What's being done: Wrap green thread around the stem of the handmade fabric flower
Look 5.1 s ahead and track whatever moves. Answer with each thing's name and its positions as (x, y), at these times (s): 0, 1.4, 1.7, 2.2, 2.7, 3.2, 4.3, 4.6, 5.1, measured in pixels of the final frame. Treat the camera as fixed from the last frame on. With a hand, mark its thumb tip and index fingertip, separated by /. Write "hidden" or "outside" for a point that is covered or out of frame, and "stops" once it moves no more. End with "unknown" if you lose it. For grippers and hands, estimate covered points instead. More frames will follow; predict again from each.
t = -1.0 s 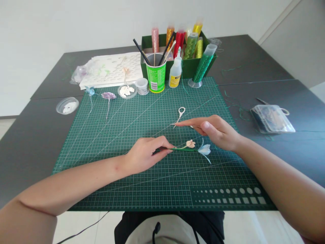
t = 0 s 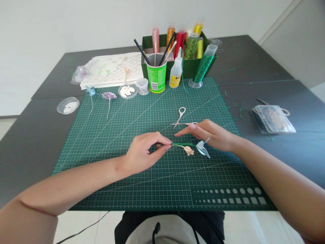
fabric flower sprig with blue and peach blossoms: (185, 145) (178, 130) (174, 125) (174, 126) (174, 127) (177, 135) (186, 161) stops
thin green thread: (174, 138) hidden hidden hidden (167, 137) (170, 146) (174, 135) stops
left hand: (170, 146)/(170, 147) (169, 140)/(170, 138) (168, 136)/(167, 133) (170, 135)/(168, 135) (169, 135)/(166, 133) (169, 141)/(168, 140) (175, 162)/(176, 164) (176, 163)/(177, 165) (177, 165)/(177, 166)
right hand: (186, 125)/(175, 136) (207, 97)/(192, 121) (194, 112)/(190, 110) (171, 145)/(163, 134) (176, 145)/(167, 141) (183, 148)/(171, 152) (184, 129)/(173, 128) stops

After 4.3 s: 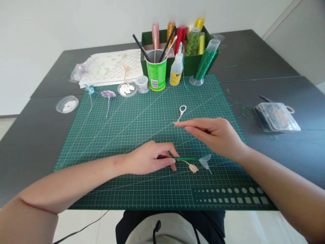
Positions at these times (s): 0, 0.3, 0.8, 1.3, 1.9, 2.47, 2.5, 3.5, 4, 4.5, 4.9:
fabric flower sprig with blue and peach blossoms: (187, 160) (187, 160) (187, 162) (187, 162) (186, 148) (170, 120) (170, 119) (183, 154) (186, 160) (187, 159) (182, 137)
thin green thread: (175, 134) (175, 134) (175, 135) (174, 138) (174, 137) (173, 134) (173, 134) (181, 145) (174, 138) (173, 141) (173, 137)
left hand: (176, 162)/(177, 163) (176, 163)/(178, 164) (178, 164)/(178, 166) (177, 165)/(174, 164) (176, 155)/(172, 154) (162, 129)/(163, 126) (162, 129)/(162, 125) (173, 157)/(176, 157) (175, 163)/(176, 163) (177, 164)/(177, 162) (172, 146)/(172, 139)
right hand: (185, 128)/(174, 126) (184, 126)/(174, 126) (184, 127)/(173, 126) (181, 129)/(173, 130) (181, 132)/(174, 134) (180, 135)/(175, 138) (180, 136)/(175, 139) (194, 149)/(184, 150) (182, 131)/(173, 130) (178, 135)/(172, 136) (179, 136)/(175, 138)

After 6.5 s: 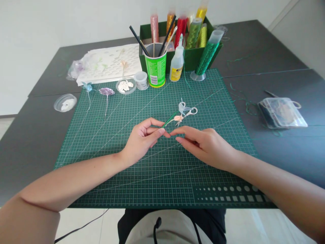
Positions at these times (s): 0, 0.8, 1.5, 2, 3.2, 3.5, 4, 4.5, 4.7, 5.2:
fabric flower sprig with blue and peach blossoms: (173, 119) (182, 144) (182, 149) (188, 156) (180, 127) (181, 133) (185, 137) (184, 132) (183, 132) (185, 138)
thin green thread: (169, 133) (177, 136) (174, 145) (175, 136) hidden hidden hidden hidden hidden hidden
left hand: (166, 129)/(164, 128) (173, 149)/(174, 147) (174, 152)/(175, 157) (177, 159)/(179, 159) (171, 138)/(174, 136) (171, 140)/(175, 137) (171, 145)/(177, 142) (171, 139)/(176, 138) (171, 140)/(175, 138) (173, 145)/(177, 143)
right hand: (178, 140)/(170, 136) (190, 136)/(176, 137) (189, 151)/(172, 150) (184, 130)/(172, 130) (195, 134)/(193, 99) (194, 132)/(189, 116) (196, 140)/(195, 125) (198, 128)/(209, 127) (196, 134)/(200, 135) (198, 142)/(195, 144)

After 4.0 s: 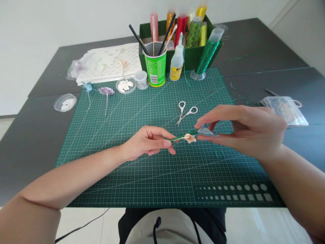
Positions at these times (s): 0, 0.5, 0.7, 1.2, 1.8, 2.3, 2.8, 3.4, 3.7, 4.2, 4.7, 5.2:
fabric flower sprig with blue and peach blossoms: (185, 136) (184, 131) (184, 131) (185, 137) (185, 136) (186, 137) (186, 137) (181, 125) (178, 119) (182, 130) (187, 156) (190, 163)
thin green thread: hidden hidden hidden hidden hidden hidden hidden hidden (169, 132) (175, 155) (175, 141) (173, 137)
left hand: (171, 144)/(177, 141) (171, 138)/(176, 137) (171, 139)/(175, 137) (173, 144)/(177, 142) (170, 143)/(176, 142) (172, 145)/(178, 144) (173, 145)/(179, 145) (171, 137)/(176, 135) (170, 131)/(174, 130) (173, 139)/(176, 140) (177, 159)/(179, 159) (177, 166)/(177, 165)
right hand: (197, 139)/(195, 124) (198, 127)/(209, 126) (196, 133)/(200, 134) (199, 141)/(195, 143) (198, 151)/(194, 115) (203, 146)/(203, 112) (204, 121)/(201, 108) (179, 141)/(166, 136) (174, 149)/(166, 139) (190, 167)/(181, 169) (189, 140)/(175, 138) (181, 131)/(171, 129)

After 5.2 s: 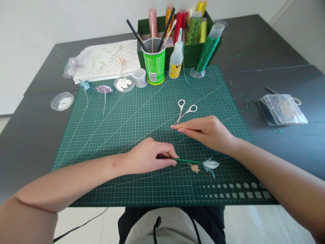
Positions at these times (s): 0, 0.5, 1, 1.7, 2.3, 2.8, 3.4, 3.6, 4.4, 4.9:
fabric flower sprig with blue and peach blossoms: (189, 162) (194, 157) (191, 152) (182, 133) (173, 122) (187, 154) (187, 152) (187, 151) (188, 152) (187, 147)
thin green thread: (172, 136) (173, 138) (174, 135) (172, 132) (172, 158) (176, 136) (176, 130) (176, 131) (175, 136) (174, 135)
left hand: (177, 165)/(176, 164) (176, 158)/(178, 154) (176, 153)/(175, 152) (168, 140)/(166, 140) (162, 130)/(161, 130) (172, 155)/(173, 156) (172, 153)/(171, 153) (171, 152)/(170, 153) (174, 150)/(173, 152) (171, 146)/(173, 144)
right hand: (181, 129)/(170, 128) (180, 133)/(171, 134) (181, 130)/(172, 130) (181, 132)/(175, 134) (186, 170)/(176, 172) (185, 132)/(174, 130) (183, 121)/(176, 122) (183, 122)/(177, 124) (180, 131)/(175, 134) (180, 131)/(175, 134)

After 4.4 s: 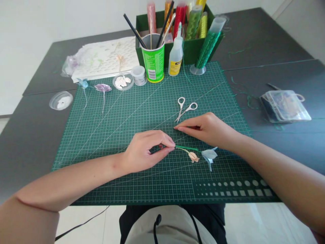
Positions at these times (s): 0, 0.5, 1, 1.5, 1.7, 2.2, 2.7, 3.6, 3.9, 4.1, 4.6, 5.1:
fabric flower sprig with blue and peach blossoms: (188, 150) (187, 145) (179, 123) (178, 119) (177, 118) (184, 147) (190, 167) (170, 111) (165, 107) (163, 105) (178, 127) (189, 155)
thin green thread: (175, 134) (174, 133) (172, 131) (170, 128) (169, 127) (176, 151) (175, 136) (173, 122) (173, 122) (174, 126) (171, 150) (173, 141)
left hand: (174, 149)/(173, 151) (171, 144)/(173, 142) (167, 132)/(171, 129) (169, 132)/(170, 129) (169, 130)/(170, 127) (174, 150)/(178, 150) (178, 167)/(179, 167) (163, 123)/(163, 120) (162, 119)/(160, 116) (159, 115)/(158, 114) (171, 134)/(169, 133) (176, 157)/(176, 159)
right hand: (180, 129)/(175, 132) (179, 129)/(175, 132) (180, 124)/(184, 132) (182, 125)/(172, 117) (174, 148)/(159, 130) (197, 162)/(181, 156) (185, 128)/(173, 127) (183, 124)/(176, 123) (183, 126)/(180, 129) (183, 131)/(178, 135) (183, 161)/(173, 163) (183, 139)/(172, 140)

